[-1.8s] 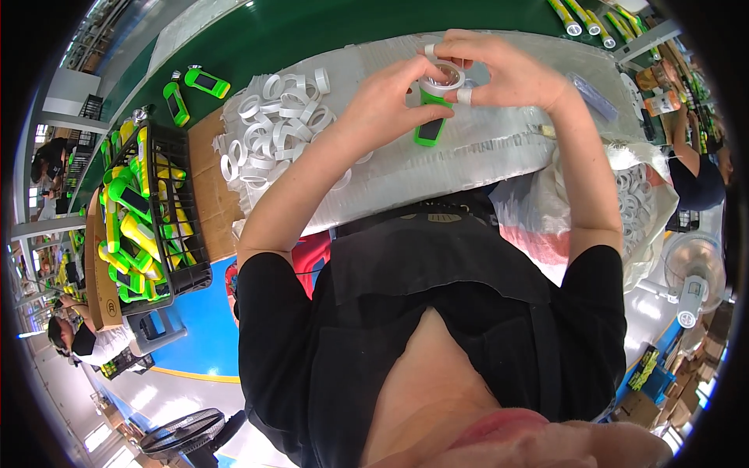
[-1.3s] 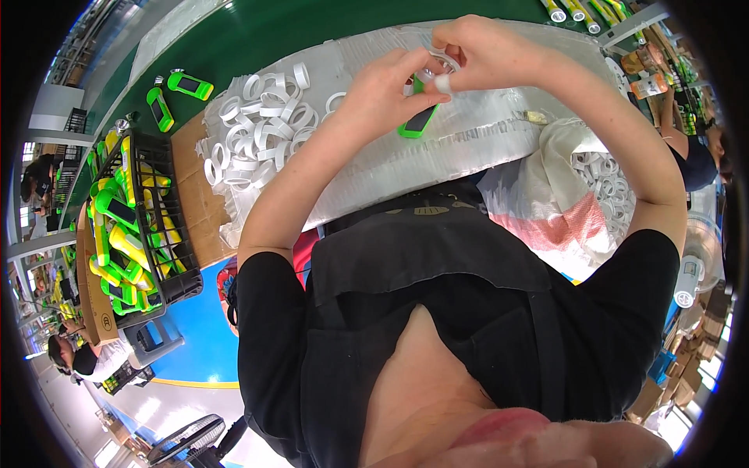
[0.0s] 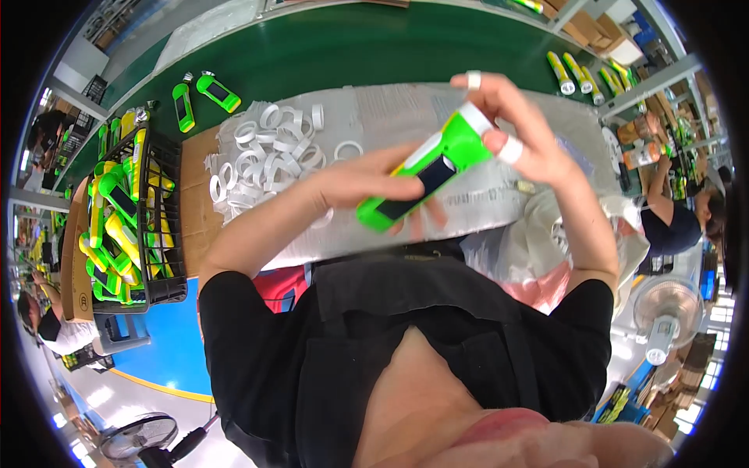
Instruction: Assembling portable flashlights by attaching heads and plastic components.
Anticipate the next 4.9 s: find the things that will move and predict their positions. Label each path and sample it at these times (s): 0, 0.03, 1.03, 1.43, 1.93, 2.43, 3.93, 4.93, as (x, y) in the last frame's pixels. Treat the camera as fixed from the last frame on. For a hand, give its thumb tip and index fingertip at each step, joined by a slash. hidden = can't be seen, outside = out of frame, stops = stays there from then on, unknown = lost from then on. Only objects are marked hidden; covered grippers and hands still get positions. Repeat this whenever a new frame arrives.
green and yellow flashlight: (424, 173) (423, 175) (566, 70) stops
green and yellow flashlight: (219, 92) (219, 92) (302, 48) (431, 175) (446, 234) (485, 211) (421, 169) (422, 166)
white plastic ring: (476, 121) (479, 126) (570, 80) stops
white plastic ring: hidden hidden hidden hidden hidden hidden (350, 152) (407, 124)
clear plastic lens: hidden hidden hidden hidden hidden (439, 139) (423, 130) hidden
left hand: (423, 200)/(452, 152) (425, 189)/(445, 148) (315, 79)/(315, 63) (412, 131)/(412, 109) (421, 168)/(435, 167) (437, 147)/(433, 120) (373, 146)/(361, 113) (406, 150)/(410, 126)
right hand: (479, 132)/(465, 99) (473, 122)/(460, 94) (410, 54)/(403, 53) (417, 140)/(411, 134) (419, 179)/(405, 163) (480, 166)/(460, 154) (421, 134)/(412, 113) (418, 131)/(410, 100)

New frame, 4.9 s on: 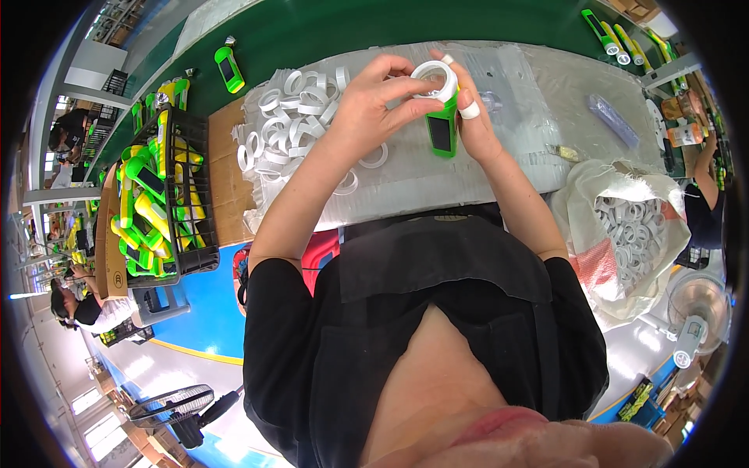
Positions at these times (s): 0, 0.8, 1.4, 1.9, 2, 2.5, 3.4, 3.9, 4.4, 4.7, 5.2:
green and yellow flashlight: (441, 119) (454, 130) (454, 131) (436, 61) (427, 52) (529, 0) (609, 43) stops
green and yellow flashlight: (228, 69) (228, 69) (228, 69) (228, 69) (228, 69) (238, 66) (441, 170) (476, 179) (503, 172) (476, 170) (441, 166)
white plastic ring: (433, 82) (476, 87) (476, 89) (467, 36) (455, 28) (504, 29) (621, 59) stops
clear plastic lens: hidden hidden hidden hidden hidden hidden hidden hidden (483, 99) (468, 132) (455, 116)
left hand: (435, 109)/(437, 84) (484, 120)/(474, 90) (480, 120)/(474, 73) (439, 91)/(433, 59) (430, 78)/(419, 50) (262, 65)/(252, 53) (433, 63)/(455, 73) (480, 125)/(484, 103) (479, 111)/(483, 85) (458, 137)/(478, 120) (436, 126)/(460, 109)
right hand: (446, 89)/(437, 58) (498, 101)/(481, 80) (475, 103)/(478, 78) (463, 33)/(463, 29) (454, 24)/(452, 21) (528, 8)/(546, 8) (442, 142)/(421, 130) (480, 123)/(455, 116) (508, 130)/(483, 118) (470, 136)/(451, 125) (446, 126)/(429, 119)

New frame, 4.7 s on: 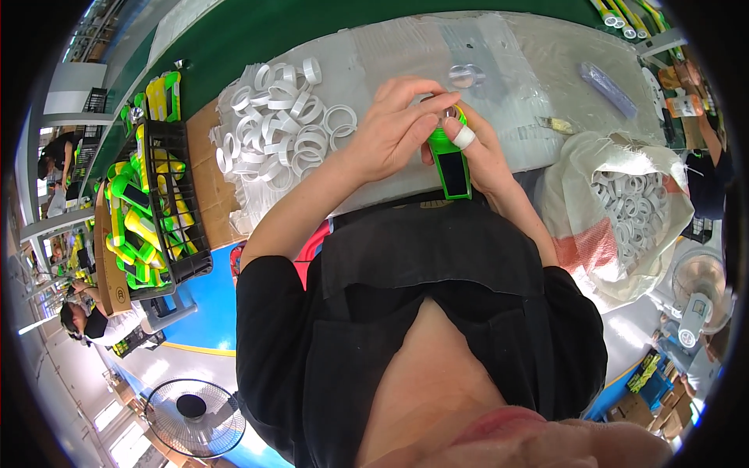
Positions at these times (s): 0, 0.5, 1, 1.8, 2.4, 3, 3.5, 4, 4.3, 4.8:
green and yellow flashlight: (451, 156) (414, 155) (406, 109) (388, 117) (405, 120) (402, 119) (422, 117) (425, 115) stops
white plastic ring: hidden hidden hidden (439, 55) (384, 65) (409, 70) (442, 67) (439, 67) (446, 63) (448, 66)
clear plastic lens: (445, 111) (429, 94) (414, 79) hidden hidden hidden hidden hidden hidden hidden
left hand: (433, 117)/(455, 97) (407, 109)/(433, 87) (356, 146)/(372, 113) (442, 72)/(426, 54) (392, 85)/(389, 66) (412, 106)/(411, 72) (459, 101)/(446, 66) stops
right hand: (447, 115)/(427, 104) (419, 107)/(403, 100) (406, 88)/(398, 65) (376, 124)/(379, 98) (394, 98)/(390, 68) (424, 86)/(414, 48) (469, 82)/(462, 59) (435, 68)/(454, 41) (437, 68)/(461, 42) (444, 70)/(467, 49)

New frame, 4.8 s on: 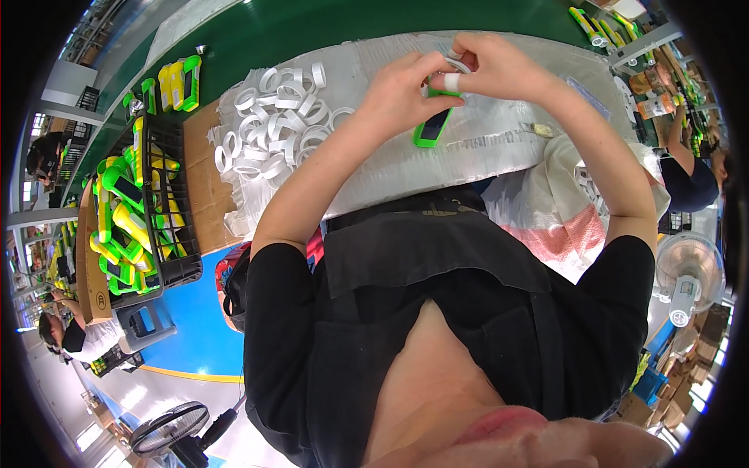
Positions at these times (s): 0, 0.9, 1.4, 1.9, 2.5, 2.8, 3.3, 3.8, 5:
green and yellow flashlight: (434, 115) (397, 34) outside outside stops
green and yellow flashlight: (191, 83) (191, 83) (199, 62) (300, 26) (403, 114) (433, 131) (495, 137) (495, 134) (438, 129)
white plastic ring: (449, 73) outside outside outside stops
clear plastic lens: hidden hidden hidden hidden hidden hidden (454, 85) (473, 91) (422, 115)
left hand: (455, 100)/(447, 71) (412, 57)/(399, 37) (212, 84)/(195, 74) (348, 44)/(332, 13) (395, 47)/(417, 52) (406, 78)/(426, 81) (459, 90)/(447, 68) (460, 102)/(468, 79) (411, 123)/(432, 100)
right hand: (445, 76)/(464, 59) (428, 10)/(416, 13) outside outside/(371, 2) (389, 107)/(376, 98) (408, 113)/(395, 99) (492, 104)/(471, 96) (477, 108)/(457, 100) (420, 118)/(406, 101)

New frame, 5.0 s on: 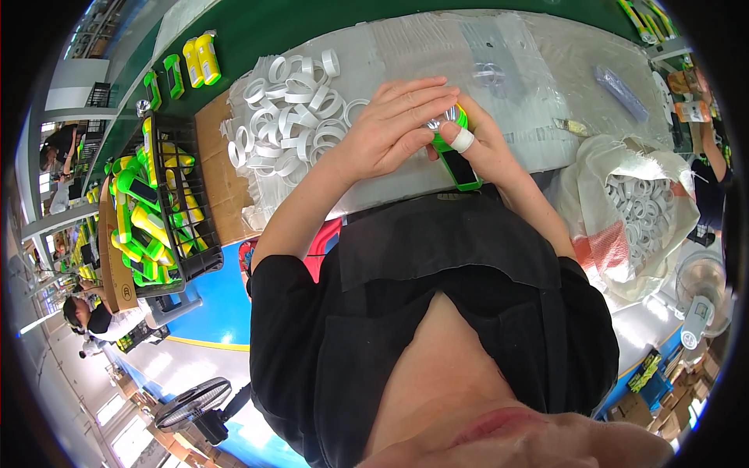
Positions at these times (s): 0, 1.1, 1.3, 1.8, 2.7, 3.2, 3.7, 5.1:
green and yellow flashlight: (455, 150) (470, 145) (466, 147) (452, 142) (444, 81) (428, 86) (423, 86) (445, 94)
white plastic ring: hidden hidden hidden hidden hidden (364, 45) (408, 46) (471, 33)
clear plastic lens: (442, 117) (466, 116) (463, 118) (446, 114) (448, 47) (424, 53) hidden hidden
left hand: (430, 127)/(454, 102) (471, 100)/(485, 84) (466, 102)/(482, 86) (458, 112)/(469, 85) (386, 85)/(376, 46) (365, 48)/(362, 28) (414, 73)/(412, 48) (471, 75)/(463, 44)
right hand: (440, 121)/(426, 98) (463, 127)/(450, 92) (459, 128)/(446, 94) (442, 127)/(429, 94) (442, 52)/(433, 29) (415, 60)/(411, 38) (410, 63)/(405, 35) (464, 48)/(495, 29)

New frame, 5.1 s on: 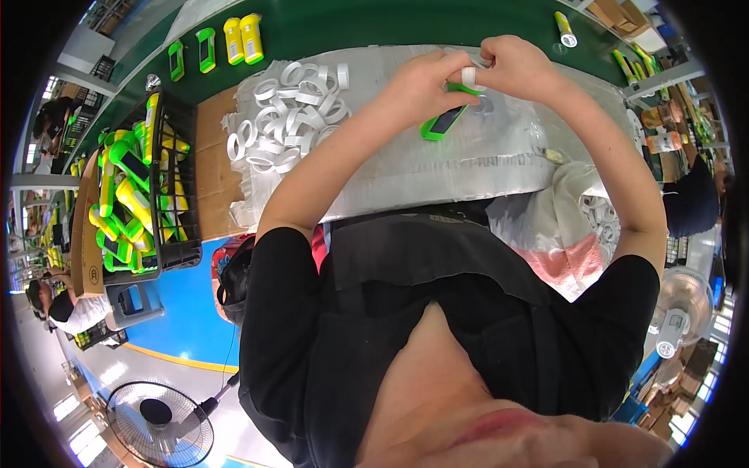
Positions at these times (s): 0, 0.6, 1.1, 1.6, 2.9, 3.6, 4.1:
green and yellow flashlight: (447, 113) (464, 105) (428, 41) (519, 11) hidden hidden (563, 32)
yellow flashlight with green trim: (101, 190) (101, 190) (101, 190) (105, 171) (468, 183) (492, 167) (445, 166)
white plastic ring: (475, 64) (497, 76) (450, 25) hidden hidden hidden (570, 38)
clear plastic lens: hidden hidden hidden hidden hidden (489, 101) (440, 128)
left hand: (472, 99)/(469, 71) (490, 106)/(496, 55) (414, 63)/(412, 35) (115, 185)/(100, 176) (476, 141)/(492, 133) (483, 111)/(497, 89) (430, 129)/(450, 117)
right hand: (468, 76)/(496, 63) (490, 77)/(488, 62) (440, 20)/(433, 17) (517, 18)/(530, 13) (463, 140)/(439, 131) (507, 130)/(485, 116) (438, 129)/(418, 121)

